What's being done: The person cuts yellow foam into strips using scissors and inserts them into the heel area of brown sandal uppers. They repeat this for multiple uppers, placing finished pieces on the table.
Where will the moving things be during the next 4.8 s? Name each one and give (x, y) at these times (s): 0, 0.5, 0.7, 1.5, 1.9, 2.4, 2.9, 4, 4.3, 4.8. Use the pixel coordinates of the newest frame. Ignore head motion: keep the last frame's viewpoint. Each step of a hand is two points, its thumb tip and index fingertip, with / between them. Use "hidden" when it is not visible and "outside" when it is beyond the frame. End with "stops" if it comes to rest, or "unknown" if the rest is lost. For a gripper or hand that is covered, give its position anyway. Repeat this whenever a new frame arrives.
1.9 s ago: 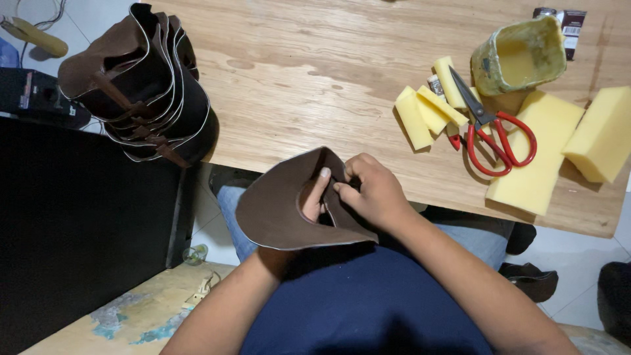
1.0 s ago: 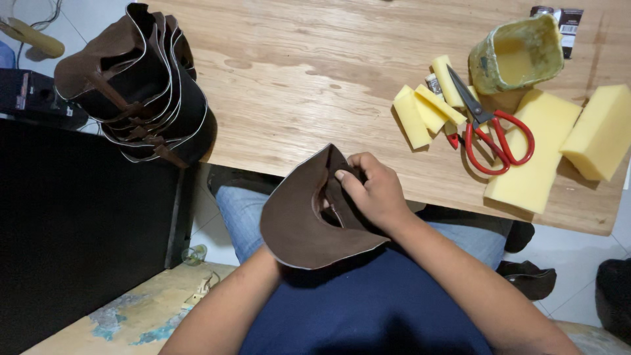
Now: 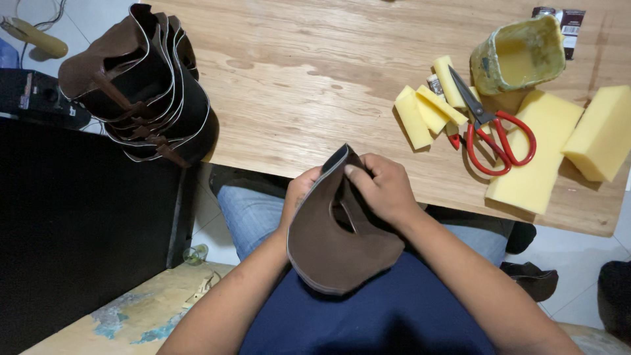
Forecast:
single black and brown shoe upper: (337, 227) (322, 232) (318, 233) (336, 237) (333, 221) (311, 223) (360, 185) (371, 132) (345, 166) (324, 206)
left hand: (335, 179)/(342, 174) (327, 170)/(333, 157) (336, 173)/(336, 165) (331, 171)/(319, 161) (324, 164)/(318, 150) (330, 165)/(326, 143) (331, 167)/(338, 161) (318, 151)/(321, 142) (324, 147)/(323, 138) (341, 165)/(343, 156)
right hand: (350, 171)/(353, 171) (345, 177)/(348, 173) (346, 180)/(351, 178) (348, 182)/(351, 176) (347, 185)/(345, 180) (344, 181)/(349, 178) (360, 162)/(361, 156) (371, 154)/(368, 142) (371, 162)/(371, 143) (373, 161)/(365, 151)

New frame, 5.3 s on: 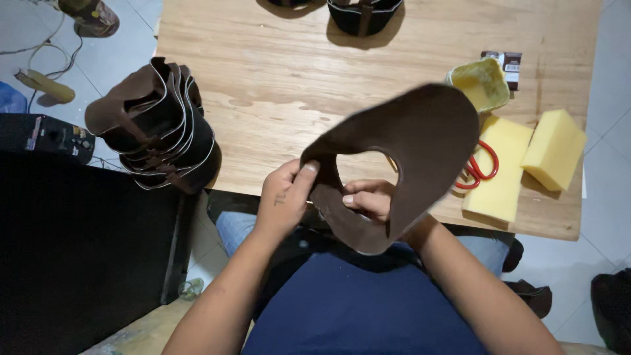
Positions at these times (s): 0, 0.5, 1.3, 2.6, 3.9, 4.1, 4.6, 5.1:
single black and brown shoe upper: (394, 163) (371, 227) (366, 147) (349, 120) (353, 144) (314, 179) outside outside
left hand: (315, 168)/(324, 175) (338, 173)/(349, 168) (355, 124)/(373, 125) (318, 148)/(327, 154) (326, 215)/(336, 220) (343, 239)/(348, 237) (300, 146)/(300, 150) (310, 151)/(304, 150)
right hand: (350, 200)/(343, 202) (347, 198)/(347, 195) (405, 112)/(403, 79) (367, 208)/(372, 188) (386, 228)/(372, 229) (376, 237)/(360, 235) (431, 6)/outside (351, 45)/(361, 10)

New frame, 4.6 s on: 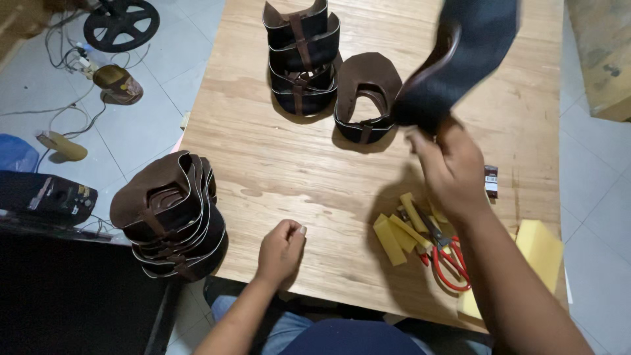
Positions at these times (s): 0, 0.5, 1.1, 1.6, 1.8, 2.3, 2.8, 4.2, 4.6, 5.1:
single black and brown shoe upper: (458, 59) (378, 84) (354, 143) (353, 138) (353, 137) (351, 139) (351, 139) (273, 188) stops
large stack of nested shoe uppers: (171, 215) (171, 215) (171, 215) (170, 214) (163, 197) (163, 204) (191, 198) (173, 203) stops
small stack of nested shoe uppers: (367, 100) (367, 100) (345, 158) (346, 154) (347, 154) (346, 155) (347, 154) (275, 200) stops
medium stack of nested shoe uppers: (303, 61) (303, 61) (303, 61) (303, 61) (303, 61) (303, 61) (303, 61) (305, 60) (308, 52) (314, 70)
left hand: (303, 231)/(301, 233) (311, 237)/(306, 235) (314, 237)/(307, 231) (214, 214)/(175, 190) (226, 254)/(188, 217) (210, 256)/(191, 244) (177, 247)/(186, 228) (255, 285)/(250, 285) (256, 287)/(250, 287) (253, 283)/(246, 292)
right hand: (421, 142)/(415, 132) (352, 145)/(362, 118) (336, 201)/(347, 193) (338, 200)/(349, 191) (338, 202)/(350, 191) (341, 205)/(349, 194) (341, 211)/(347, 191) (317, 75)/(303, 20) (301, 78)/(309, 61) (296, 124)/(318, 102)

